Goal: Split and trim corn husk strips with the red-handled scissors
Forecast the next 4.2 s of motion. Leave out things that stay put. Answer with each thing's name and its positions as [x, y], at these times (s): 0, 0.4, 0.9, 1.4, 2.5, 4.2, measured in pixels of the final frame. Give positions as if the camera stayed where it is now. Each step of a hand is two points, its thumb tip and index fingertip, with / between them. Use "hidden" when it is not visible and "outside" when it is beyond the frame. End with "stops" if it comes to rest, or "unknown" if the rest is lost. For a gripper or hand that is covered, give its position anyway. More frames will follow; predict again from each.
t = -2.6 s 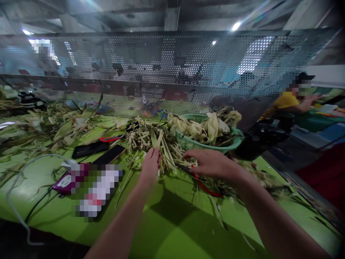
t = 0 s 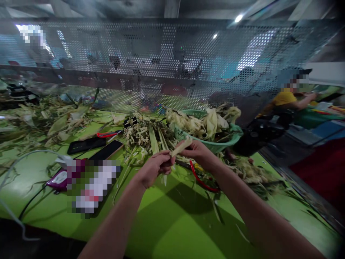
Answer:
pale corn husk strip: [180, 148] [173, 146] [181, 148] [174, 148] [171, 160] [175, 176]
left hand: [172, 156]/[172, 161] [165, 151]/[164, 159] [174, 154]/[176, 159] [167, 154]/[165, 162] [166, 155]/[170, 156] [169, 150]/[168, 153]
right hand: [177, 152]/[177, 153] [173, 158]/[168, 159] [178, 150]/[178, 152] [174, 157]/[171, 160] [172, 153]/[171, 156] [170, 152]/[171, 158]

